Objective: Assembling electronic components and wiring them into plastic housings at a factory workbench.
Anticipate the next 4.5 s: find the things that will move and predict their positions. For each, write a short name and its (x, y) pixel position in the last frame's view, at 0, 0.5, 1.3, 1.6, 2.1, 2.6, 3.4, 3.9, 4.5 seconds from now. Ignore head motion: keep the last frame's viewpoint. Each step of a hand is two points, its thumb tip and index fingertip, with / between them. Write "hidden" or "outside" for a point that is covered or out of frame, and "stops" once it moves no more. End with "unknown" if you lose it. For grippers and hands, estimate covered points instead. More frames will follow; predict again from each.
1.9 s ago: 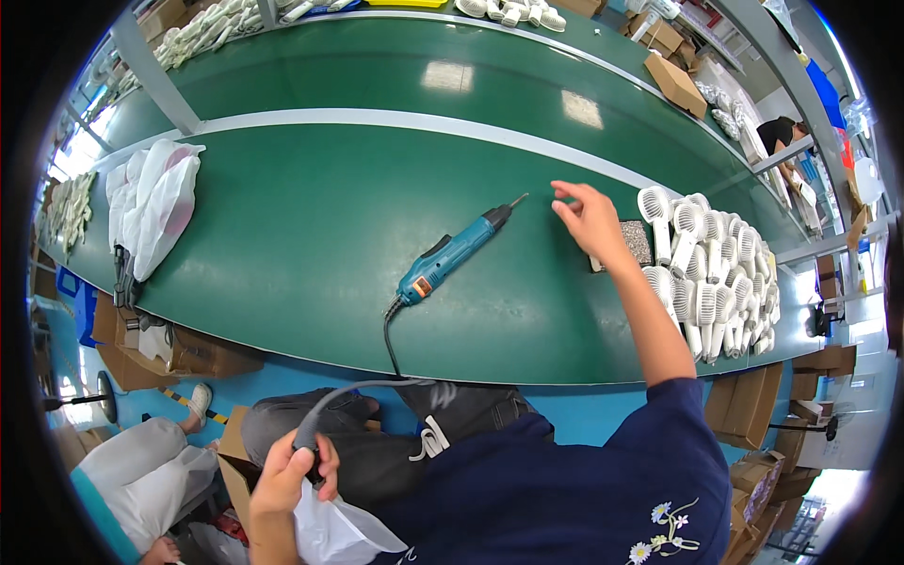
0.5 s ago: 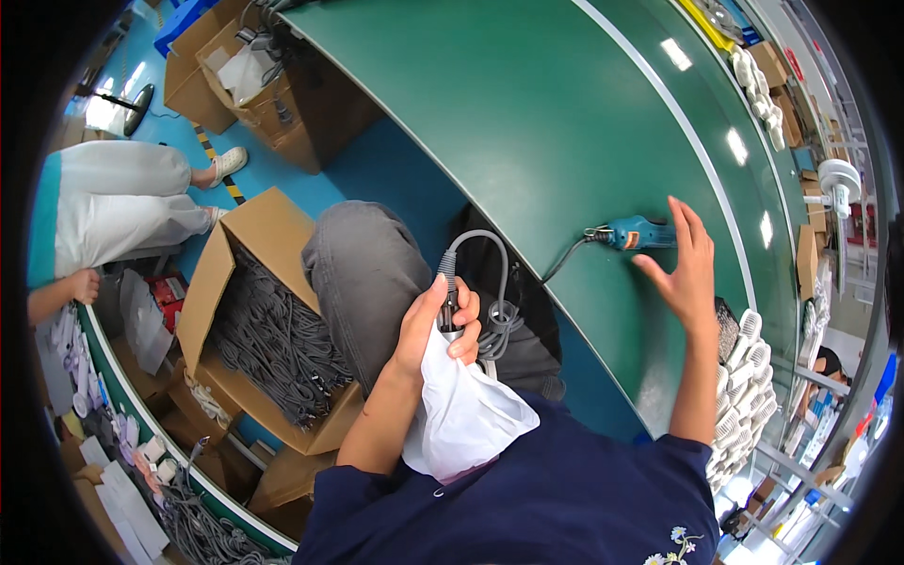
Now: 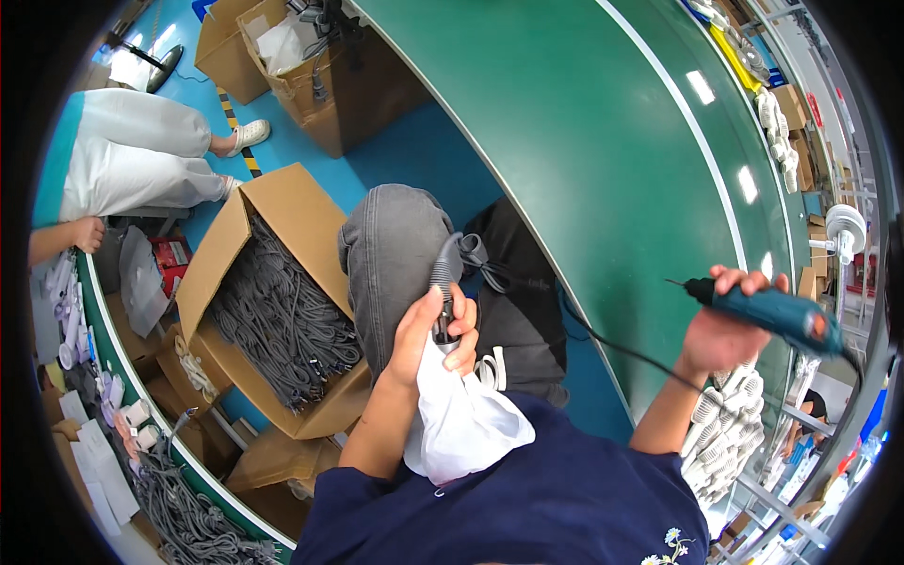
teal electric screwdriver: (770, 311) (625, 432) (628, 407) (582, 416) (575, 380) (571, 385) (667, 227) hidden hidden
hair dryer in white bag: (460, 412) (452, 411) (452, 419) (454, 421) (450, 417) (454, 419) (326, 422) outside outside
left hand: (429, 283)/(451, 311) (429, 288)/(453, 315) (431, 293)/(455, 321) (438, 292)/(465, 316) (436, 294)/(468, 317) (415, 302)/(455, 313) (434, 428)/(415, 385) outside outside
right hand: (761, 321)/(767, 264) (667, 471)/(584, 388) (658, 446)/(573, 366) (568, 406)/(513, 365) (604, 378)/(503, 336) (559, 381)/(502, 347) (667, 242)/(691, 222) (344, 170)/(327, 141) outside

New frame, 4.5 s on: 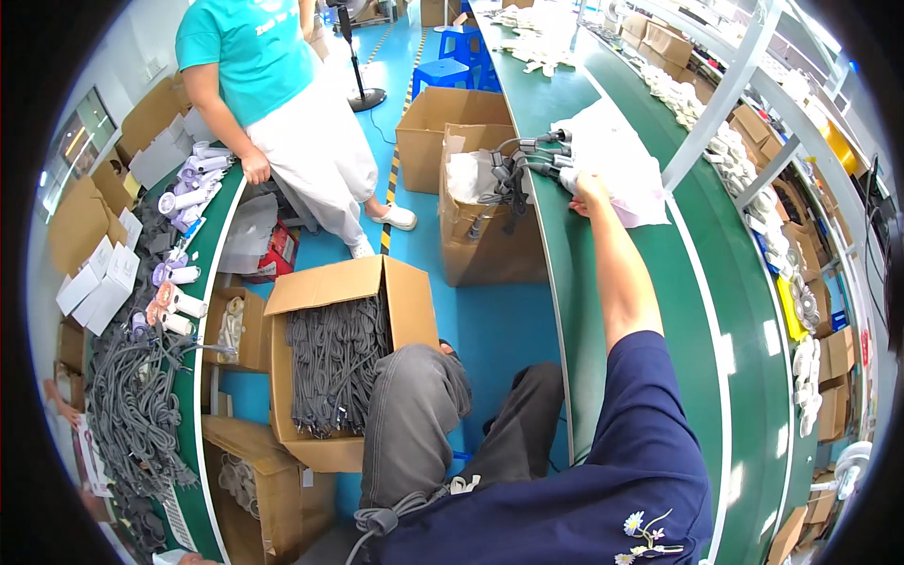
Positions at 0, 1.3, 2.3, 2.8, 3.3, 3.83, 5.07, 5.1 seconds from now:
teal electric screwdriver: hidden hidden (666, 455) (702, 469) (659, 502) (659, 490) (682, 425) (684, 438)
hair dryer in white bag: (621, 184) (644, 158) (524, 236) (622, 320) (617, 317) (616, 311) (606, 310) (608, 306)
gray bundled power cord: hidden (492, 195) (513, 332) (525, 443) (562, 431) (560, 428) (551, 432) (550, 431)
left hand: outside (483, 153)/(474, 150) (543, 270)/(560, 292) (611, 342)/(616, 360) (608, 339)/(611, 357) (606, 337)/(609, 355) stops
right hand: (579, 169)/(580, 182) (575, 144)/(580, 142) (630, 435)/(685, 405) (681, 478)/(710, 453) (678, 528)/(687, 468) (669, 522)/(674, 458) (666, 429)/(692, 417) (659, 430)/(687, 419)

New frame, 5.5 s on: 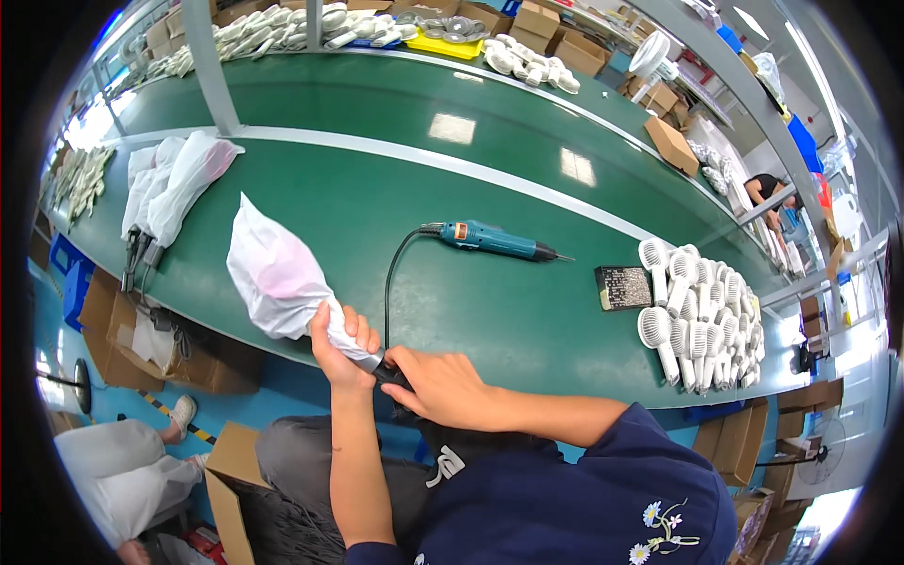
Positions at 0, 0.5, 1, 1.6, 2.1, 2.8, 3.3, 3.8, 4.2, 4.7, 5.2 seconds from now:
hair dryer in white bag: (285, 282) (283, 285) (218, 367) (204, 521) (212, 502) (190, 478) (201, 487) (198, 472) (198, 467) (198, 435) (229, 362)
small black plastic cover: (388, 371) (479, 260) (483, 274) stops
gray bundled power cord: (396, 403) (392, 406) hidden hidden (350, 416) (352, 429) (344, 423) (347, 429) (351, 423) (369, 424) (385, 424)
left hand: (314, 305)/(337, 322) (321, 302)/(340, 317) (287, 391)/(311, 387) (262, 495)/(281, 471) (264, 459)/(301, 455) (264, 484)/(269, 452) (267, 517)/(260, 474) (260, 472)/(270, 441) (257, 470)/(270, 441) (270, 434)/(284, 414) (278, 380)/(306, 401)
right hand: (388, 389)/(397, 359) (473, 277)/(485, 263) (396, 402)/(385, 367) (353, 442)/(354, 449) (357, 435)/(363, 441) (370, 448)/(373, 449) (372, 453)/(369, 452) (370, 453)/(370, 452) (376, 453)/(375, 451) (372, 445)/(379, 449) (393, 445)/(397, 447)

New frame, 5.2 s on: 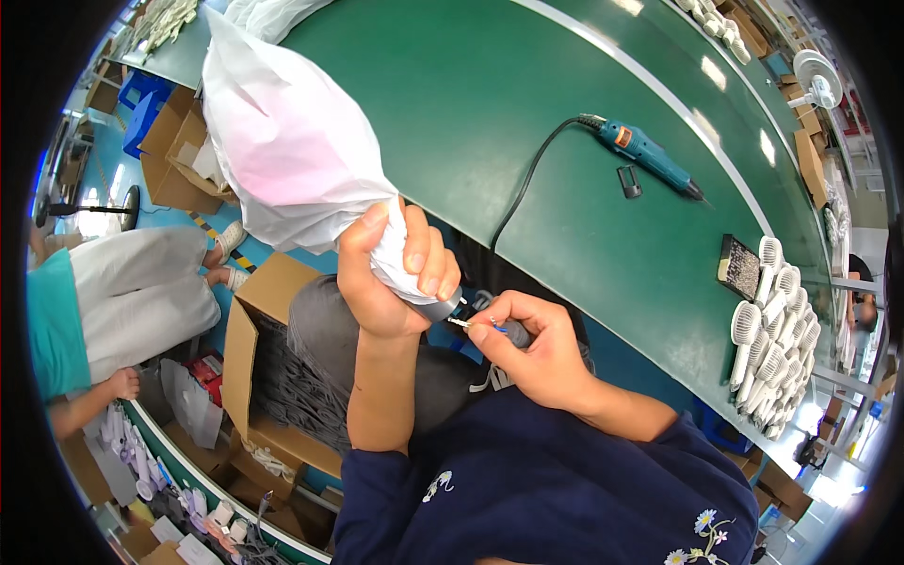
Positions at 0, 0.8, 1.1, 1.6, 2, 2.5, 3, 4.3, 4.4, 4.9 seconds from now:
hair dryer in white bag: (311, 162) (283, 221) (224, 167) (474, 21) (471, 41) stops
gray bundled power cord: (483, 302) (458, 306) (464, 308) (500, 383) (523, 356) (444, 393) (530, 328) outside outside hidden
gray ribbed end cap: hidden hidden (466, 337) (538, 372) (525, 365) (515, 360) (508, 356) (443, 377) (444, 370) (467, 384)
left hand: (368, 207)/(397, 243) (324, 253)/(372, 251) (310, 213)/(342, 237) (489, 67)/(445, 64) (545, 331)/(531, 260) (529, 364)/(465, 284) (540, 393)/(453, 272) outside outside (358, 400)/(339, 387)
right hand: (475, 330)/(477, 334) (471, 354)/(482, 357) (489, 345)/(497, 348) (686, 307)/(606, 361) (740, 251)/(617, 394) (485, 443)/(474, 417) (504, 379)/(476, 295) (420, 366)/(416, 365) (427, 362)/(422, 363) (453, 376)/(448, 373)

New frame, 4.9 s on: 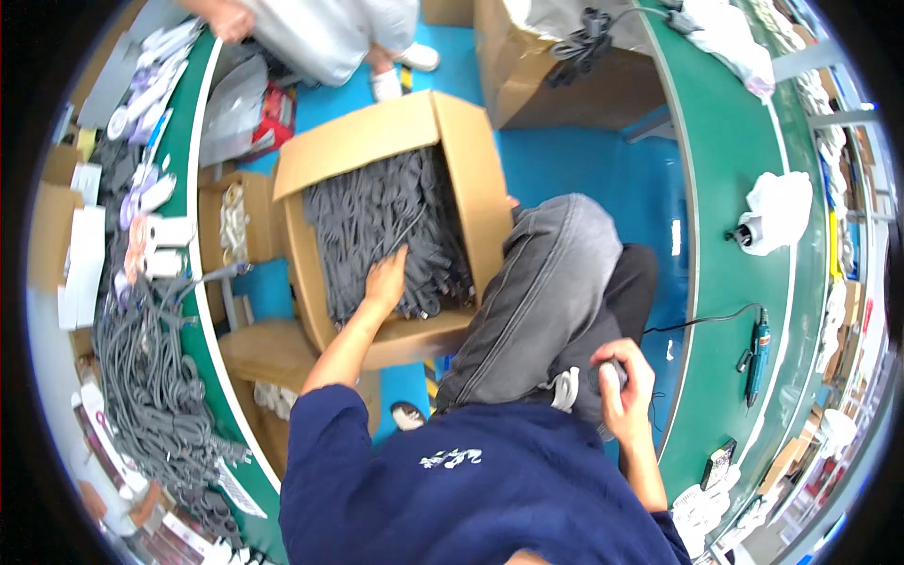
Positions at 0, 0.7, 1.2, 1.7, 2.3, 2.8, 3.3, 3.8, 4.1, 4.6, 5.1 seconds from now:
hair dryer in white bag: (774, 212) (774, 212) (774, 212) (774, 212) (774, 212) (774, 212) (786, 223) (767, 241) (769, 242) (766, 249) (766, 252)
gray ribbed end cap: (610, 376) (649, 365) (733, 362) (728, 343) (665, 340) (709, 383) (677, 385) (683, 360) stops
gray bundled power cord: (403, 240) (393, 212) (565, 286) (569, 307) (575, 310) (689, 368) (659, 368) (674, 355) (687, 348) stops
left hand: (402, 271)/(401, 244) (390, 186)/(411, 178) (660, 343)/(639, 338) (660, 348)/(639, 343) (654, 352)/(677, 310) (668, 403)/(720, 334) (764, 255)/(755, 249) (748, 266)/(741, 277) (753, 269)/(744, 276) stops
right hand: (607, 361)/(604, 355) (646, 352)/(643, 346) (752, 366)/(741, 335) (751, 346)/(739, 317) (700, 368)/(733, 309) (736, 400)/(732, 394) (734, 395)/(730, 386) (725, 342)/(727, 337) (711, 343)/(722, 337) (706, 347)/(721, 341) (703, 343)/(719, 339)

